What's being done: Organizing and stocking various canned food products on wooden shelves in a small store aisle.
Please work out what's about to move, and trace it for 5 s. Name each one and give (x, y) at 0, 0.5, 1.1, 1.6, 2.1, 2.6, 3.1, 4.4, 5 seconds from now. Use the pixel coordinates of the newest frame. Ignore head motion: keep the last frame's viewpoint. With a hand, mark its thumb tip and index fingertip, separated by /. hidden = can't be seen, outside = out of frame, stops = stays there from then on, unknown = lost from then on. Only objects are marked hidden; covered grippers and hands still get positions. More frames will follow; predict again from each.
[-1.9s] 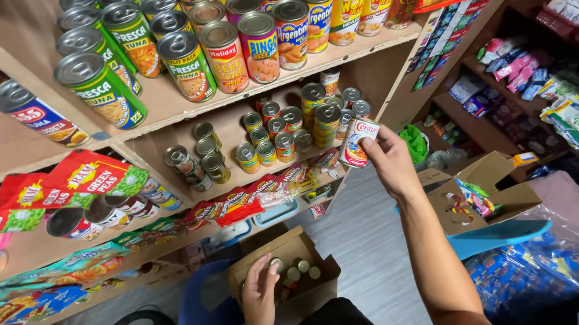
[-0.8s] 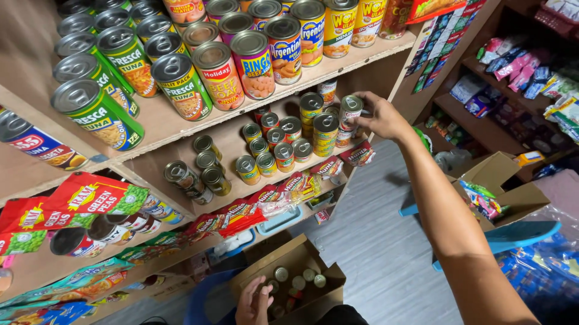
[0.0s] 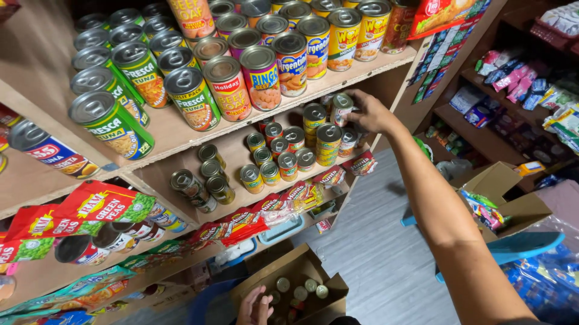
Holiday beef loaf can: hidden hidden hidden hidden hidden (271, 323) outside (273, 291) (244, 130)
left hand: (264, 298)/(258, 290) (259, 298)/(253, 290) (258, 298)/(252, 291) (265, 299)/(259, 291) (272, 324)/(271, 320) outside outside (283, 307)/(258, 302) (261, 301)/(222, 294)
right hand: (342, 118)/(341, 96) (339, 115)/(339, 94) (337, 119)/(338, 98) (343, 121)/(343, 98) (315, 251)/(313, 254) (285, 320)/(283, 314) (290, 324)/(287, 316) (279, 298)/(271, 273) (248, 173)/(257, 85)

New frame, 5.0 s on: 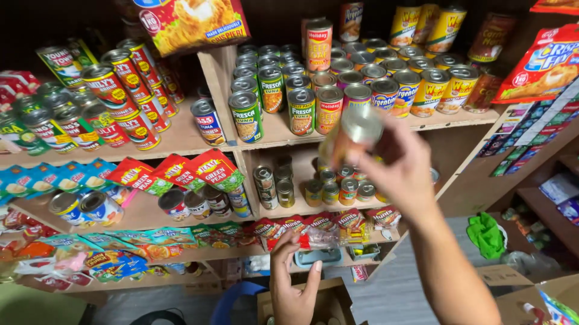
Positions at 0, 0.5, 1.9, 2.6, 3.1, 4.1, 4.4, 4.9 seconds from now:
Holiday beef loaf can: (353, 137) (333, 53) (328, 64) hidden hidden hidden hidden hidden
small yellow can: outside outside outside outside outside (306, 302) (305, 296) (305, 176)
left hand: (318, 262)/(297, 243) (289, 276)/(286, 270) (286, 285)/(284, 280) outside outside (307, 312)/(293, 287) (311, 312)/(293, 285) (283, 306)/(271, 288)
right hand: (348, 160)/(366, 117) (332, 57)/(339, 33) (337, 65)/(353, 34) outside outside (325, 290)/(326, 298) (314, 298)/(311, 279) (309, 183)/(312, 161)

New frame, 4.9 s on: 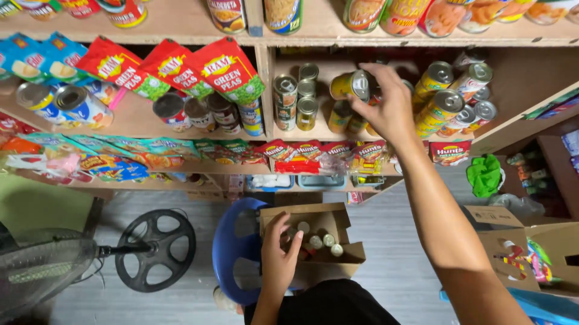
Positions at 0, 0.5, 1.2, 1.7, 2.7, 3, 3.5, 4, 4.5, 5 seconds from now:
small yellow can: (349, 87) (340, 96) (333, 104) stops
short red can: (277, 244) (277, 244) (277, 244) (277, 244) (286, 238) (309, 243) (327, 234) (325, 244) (325, 242) (341, 241)
left hand: (300, 234)/(287, 215) (293, 232)/(282, 216) (278, 266)/(279, 250) (284, 296)/(277, 272) (289, 256)/(274, 231) (317, 255)/(300, 224) (328, 253)/(328, 223) (305, 248)/(325, 223) (317, 238)/(320, 224) (341, 256)/(336, 222)
right hand: (352, 97)/(364, 66) (335, 98)/(336, 83) (309, 216)/(307, 216) (296, 270)/(297, 267) (294, 241)/(297, 239) (322, 240)/(321, 244) (347, 245)/(344, 228) (331, 257)/(331, 233) (335, 262)/(337, 240) (340, 262)/(345, 237)

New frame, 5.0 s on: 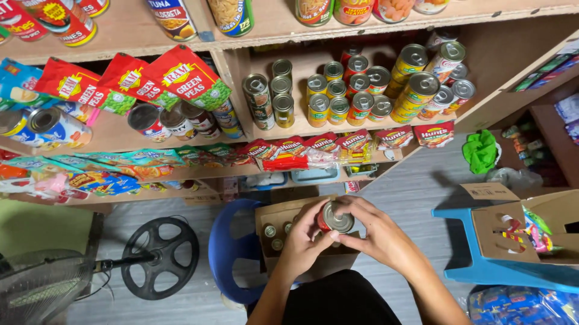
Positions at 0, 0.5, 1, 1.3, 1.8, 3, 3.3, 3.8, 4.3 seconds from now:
short red can: (335, 218) (389, 108) (382, 94) (378, 93) (378, 97) (380, 102) stops
short red can: hidden hidden hidden hidden hidden (301, 242) (305, 248) (291, 228) (304, 219)
left hand: (336, 233)/(329, 200) (316, 217)/(313, 200) (305, 222)/(303, 206) (307, 220)/(305, 205) (303, 219)/(301, 205) (286, 266)/(284, 254) (277, 272)/(275, 263) (271, 246)/(272, 243) (289, 219)/(303, 208)
right hand: (334, 238)/(337, 213) (389, 132)/(390, 89) (386, 109)/(384, 76) (380, 113)/(376, 82) (377, 112)/(373, 85) (302, 245)/(296, 242) (301, 250)/(305, 243) (297, 233)/(289, 220) (304, 243)/(308, 211)

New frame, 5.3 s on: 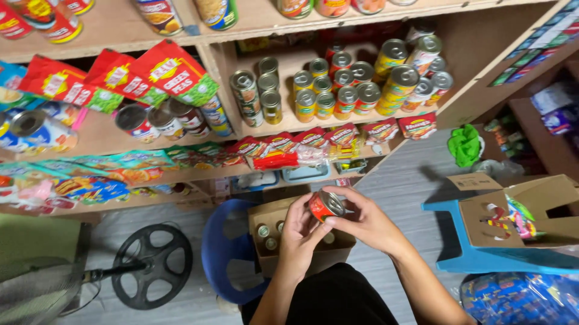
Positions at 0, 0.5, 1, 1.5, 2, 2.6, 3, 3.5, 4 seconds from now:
short red can: (327, 207) (366, 76) (362, 62) (363, 55) (352, 71) stops
short red can: hidden hidden (294, 231) (294, 231) (294, 231) (294, 231) (296, 229) (274, 222) (263, 228)
left hand: (329, 224)/(315, 195) (308, 202)/(302, 183) (300, 204)/(297, 190) (299, 202)/(295, 189) (279, 227)/(280, 238) (285, 276)/(276, 259) (282, 277)/(273, 264) (278, 248)/(266, 239) (264, 226)/(273, 218)
right hand: (332, 220)/(326, 189) (363, 99)/(364, 57) (361, 82)/(358, 51) (360, 83)/(358, 53) (336, 174)/(331, 170) (298, 241)/(299, 238) (301, 236)/(300, 234) (287, 235)/(282, 227) (281, 249)/(280, 214)

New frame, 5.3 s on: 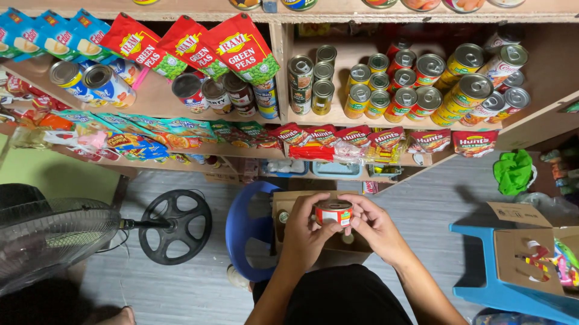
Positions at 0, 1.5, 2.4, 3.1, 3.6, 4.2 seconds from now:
short red can: (333, 213) (373, 215) (382, 108) (281, 176) (386, 107) (438, 88)
left hand: (340, 224)/(327, 197) (368, 237)/(366, 214) (321, 207)/(312, 194) (287, 185)/(267, 161) (297, 193)/(293, 173) (300, 192)/(299, 180)
right hand: (349, 218)/(341, 200) (368, 237)/(371, 213) (388, 125)/(381, 87) (298, 195)/(269, 154) (394, 128)/(386, 81) (437, 106)/(437, 72)

